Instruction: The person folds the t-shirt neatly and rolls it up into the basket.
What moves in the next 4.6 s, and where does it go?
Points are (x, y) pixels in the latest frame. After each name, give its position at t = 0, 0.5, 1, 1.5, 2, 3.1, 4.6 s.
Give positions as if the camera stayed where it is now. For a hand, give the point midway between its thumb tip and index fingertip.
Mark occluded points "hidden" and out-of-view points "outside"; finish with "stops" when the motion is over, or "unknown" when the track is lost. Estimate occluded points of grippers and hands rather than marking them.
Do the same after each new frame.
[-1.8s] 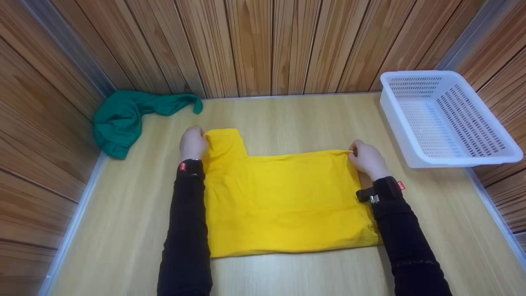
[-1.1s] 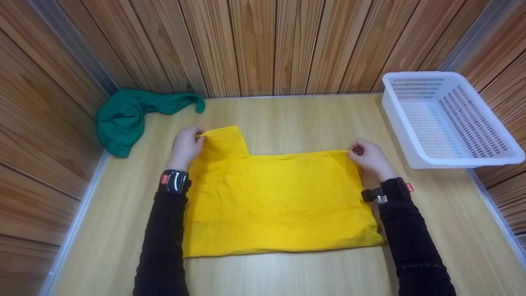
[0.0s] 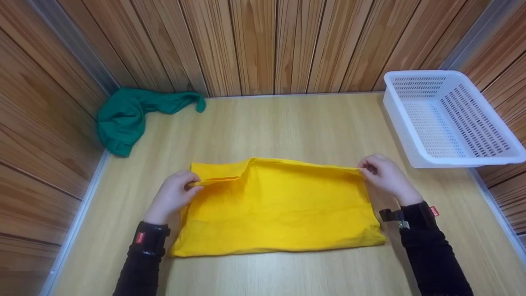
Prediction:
yellow t-shirt: (279, 207) (280, 214) (280, 216) (281, 217) (281, 219) (281, 219) (277, 205)
left hand: (205, 186) (205, 207) (207, 234) (210, 246) (213, 247) (221, 251) (230, 221)
right hand: (363, 171) (370, 185) (371, 196) (370, 201) (369, 203) (353, 199) (344, 202)

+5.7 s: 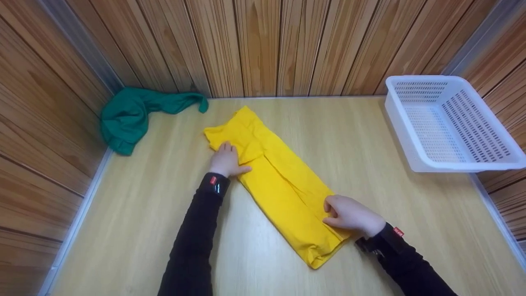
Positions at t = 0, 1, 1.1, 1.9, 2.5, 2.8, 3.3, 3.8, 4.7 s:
yellow t-shirt: (279, 182) (279, 173) (279, 173) (275, 172) (273, 172) (273, 172) (274, 170) stops
left hand: (247, 158) (256, 144) (255, 144) (263, 146) (276, 194) (278, 210) (274, 211) (273, 204) (257, 237)
right hand: (330, 218) (312, 218) (310, 218) (300, 218) (293, 162) (285, 159) (287, 158) (291, 155) (309, 223)

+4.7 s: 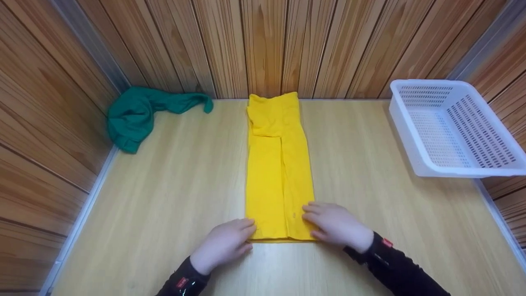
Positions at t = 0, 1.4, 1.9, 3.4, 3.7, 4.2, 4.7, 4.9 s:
yellow t-shirt: (279, 168) (279, 168) (280, 170) (279, 157) stops
left hand: (258, 237) (256, 231) (257, 235) (256, 192) (256, 188) stops
right hand: (311, 225) (315, 229) (317, 234) (311, 187) stops

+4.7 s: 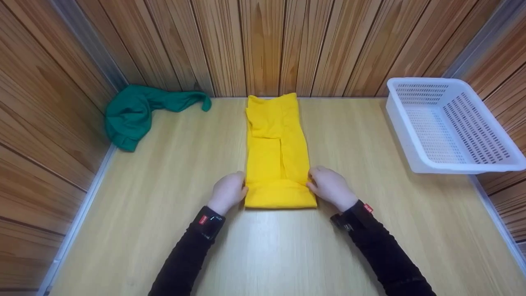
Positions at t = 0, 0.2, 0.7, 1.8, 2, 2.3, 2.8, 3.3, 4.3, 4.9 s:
yellow t-shirt: (278, 153) (278, 153) (278, 154) (278, 157) (277, 161) (276, 167) (276, 171) stops
left hand: (249, 187) (251, 185) (268, 205) (261, 208) (259, 213) (258, 221) (260, 226) (260, 217) (262, 210) (265, 216)
right hand: (312, 182) (309, 183) (303, 204) (307, 208) (307, 212) (307, 219) (308, 224) (306, 214) stops

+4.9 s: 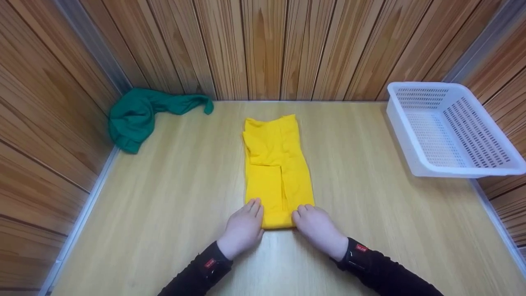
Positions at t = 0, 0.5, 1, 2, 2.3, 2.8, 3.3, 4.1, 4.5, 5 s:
left hand: (266, 218) (265, 219) (262, 215) (263, 204) (265, 208) (262, 215) (261, 216) (262, 201) (266, 204) (265, 207)
right hand: (305, 219) (304, 220) (301, 214) (300, 207) (299, 213) (300, 213) (299, 212) (298, 203) (300, 209) (303, 207)

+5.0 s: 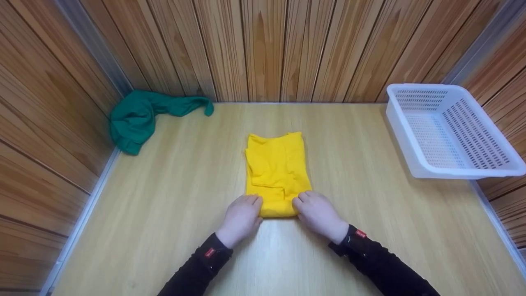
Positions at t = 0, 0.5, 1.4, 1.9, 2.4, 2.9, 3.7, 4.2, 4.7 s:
left hand: (265, 209) (265, 212) (262, 195) (266, 197) (265, 201) (263, 207) (265, 196) stops
right hand: (303, 208) (300, 206) (300, 198) (299, 205) (299, 202) (296, 203) (296, 194) (297, 203) (298, 203)

